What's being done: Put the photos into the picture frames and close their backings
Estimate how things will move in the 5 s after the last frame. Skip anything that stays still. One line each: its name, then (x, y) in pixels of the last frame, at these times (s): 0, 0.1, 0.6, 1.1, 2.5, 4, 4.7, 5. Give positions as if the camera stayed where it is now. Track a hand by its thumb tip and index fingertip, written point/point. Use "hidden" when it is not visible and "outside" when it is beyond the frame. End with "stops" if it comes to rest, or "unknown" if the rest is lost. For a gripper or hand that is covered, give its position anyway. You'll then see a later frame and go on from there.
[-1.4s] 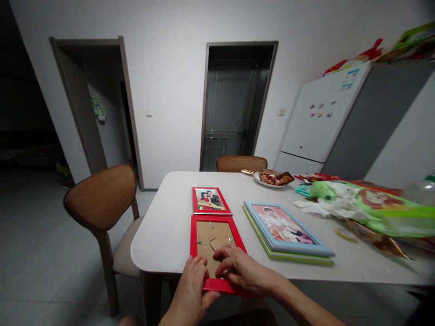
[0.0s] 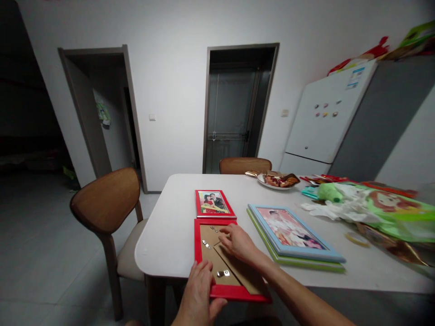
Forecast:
brown frame backing board: (224, 254) (221, 252) (226, 250) (177, 246) (167, 251) stops
purple wedding photo: hidden hidden hidden (225, 252) (191, 247) (212, 240) (229, 247) (229, 247)
left hand: (217, 299)/(216, 272) (218, 298)/(217, 275) (217, 289)/(214, 261) (167, 248)/(161, 235) (176, 263)/(173, 243) (198, 242)/(198, 233) (218, 293)/(220, 269) (216, 294)/(220, 267)
right hand: (219, 238)/(219, 233) (223, 253)/(223, 246) (230, 252)/(226, 243) (243, 245)/(241, 236) (252, 247)/(246, 239) (228, 237)/(221, 231) (239, 236)/(230, 233) (240, 236)/(230, 232)

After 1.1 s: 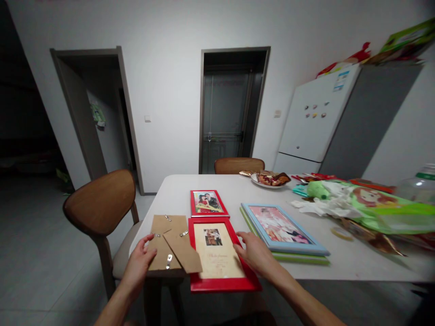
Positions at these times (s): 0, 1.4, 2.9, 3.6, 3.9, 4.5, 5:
brown frame backing board: (170, 244) (158, 248) (158, 248) (158, 248) (158, 248) (158, 248) (165, 248)
purple wedding photo: (218, 250) (185, 246) (205, 238) (222, 245) stops
left hand: (161, 247)/(156, 235) (170, 261)/(167, 242) (190, 240)/(191, 232) (210, 289)/(213, 266) (209, 290)/(212, 264) (210, 291)/(218, 274) (156, 280)/(158, 255)
right hand: (235, 243)/(233, 234) (243, 244)/(239, 237) (221, 235)/(214, 230) (232, 234)/(223, 232) (233, 234)/(223, 230) (229, 235)/(232, 236) (196, 249)/(194, 241)

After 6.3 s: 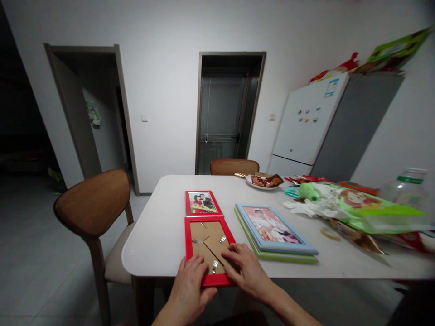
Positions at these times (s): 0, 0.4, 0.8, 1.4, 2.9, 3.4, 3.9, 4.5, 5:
red picture frame: (211, 249) (214, 250) (213, 249) (213, 250) (212, 253) (213, 253) (229, 230) (281, 221) (270, 223)
brown frame backing board: (211, 246) (212, 248) (212, 247) (211, 247) (209, 252) (211, 251) (225, 218) hidden hidden
purple wedding photo: hidden hidden hidden hidden hidden hidden (237, 224) (281, 218) (271, 221)
left hand: (210, 287)/(210, 267) (208, 286)/(208, 264) (208, 286)/(207, 262) (206, 287)/(205, 261) (203, 293)/(204, 265) (207, 300)/(208, 272) (222, 255)/(220, 240) (267, 236)/(259, 219) (236, 221)/(230, 209)
right hand: (227, 265)/(221, 255) (226, 244)/(224, 243) (225, 243)/(225, 243) (217, 278)/(210, 274) (202, 226)/(202, 229) (209, 218)/(209, 224) (224, 240)/(211, 245) (294, 214)/(290, 215) (281, 210)/(278, 206)

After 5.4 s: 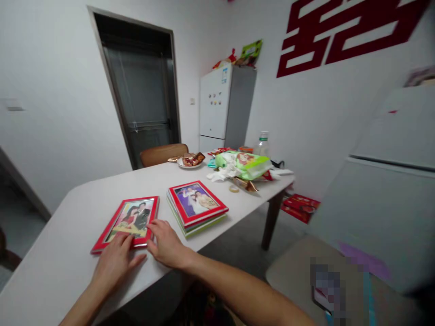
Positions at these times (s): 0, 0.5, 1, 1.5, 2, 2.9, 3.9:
red picture frame: (129, 223) (124, 240) (115, 248) (131, 267) (130, 267) (130, 270) (127, 267)
brown frame backing board: hidden hidden (105, 256) (82, 295) (90, 284) (92, 291) (70, 297)
photo of couple in red dress and dark suit: (130, 220) (126, 235) hidden hidden hidden hidden hidden
right hand: (147, 244)/(144, 228) (152, 245)/(154, 223) (116, 263)/(115, 247) (131, 280)/(121, 278) (104, 276)/(105, 273) (125, 240)/(121, 235) (136, 265)/(132, 250)

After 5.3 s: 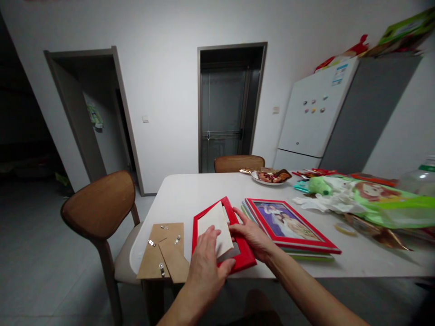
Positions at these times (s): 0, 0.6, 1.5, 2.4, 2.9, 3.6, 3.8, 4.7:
red picture frame: (223, 237) (225, 250) (226, 250) (224, 251) (225, 251) (223, 249) (223, 249) (218, 245)
brown frame backing board: (164, 252) (164, 252) (164, 252) (164, 252) (164, 252) (165, 251) (163, 249) (219, 244)
photo of couple in red dress and dark suit: (215, 232) (186, 245) (184, 226) (223, 243) (222, 241) (219, 246) (222, 246) hidden
left hand: (227, 260)/(223, 231) (168, 258)/(166, 244) (183, 253)/(186, 231) (210, 280)/(209, 255) (209, 279)/(209, 256) (160, 284)/(162, 254) (146, 278)/(149, 257) (209, 273)/(211, 259)
right hand: (229, 227)/(232, 207) (242, 242)/(237, 233) (192, 221)/(198, 206) (231, 231)/(222, 225) (229, 228)/(222, 223) (207, 240)/(206, 232) (170, 273)/(175, 254) (239, 261)/(227, 248)

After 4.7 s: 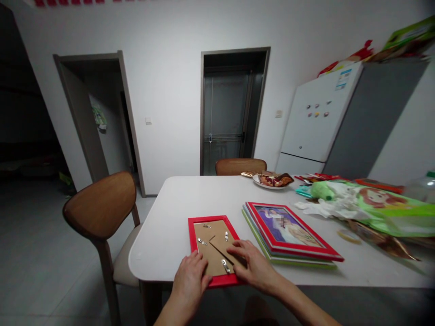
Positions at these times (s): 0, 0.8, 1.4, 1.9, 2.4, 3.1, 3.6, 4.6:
red picture frame: (217, 249) (215, 249) (217, 250) (217, 249) (217, 249) (216, 252) (216, 255) (214, 228)
brown frame backing board: (216, 247) (213, 246) (215, 248) (214, 247) (215, 246) (213, 249) (213, 253) (219, 227)
left hand: (207, 277)/(210, 262) (214, 289)/(214, 268) (213, 288)/(210, 260) (212, 287)/(210, 260) (211, 288)/(208, 259) (210, 290)/(208, 262) (209, 298)/(209, 265) (213, 256)/(213, 239)
right hand: (238, 266)/(226, 252) (228, 251)/(223, 245) (228, 241)/(228, 246) (224, 275)/(218, 278) (214, 268)/(215, 275) (199, 241)/(199, 248) (204, 226)/(207, 231) (241, 222)/(236, 222)

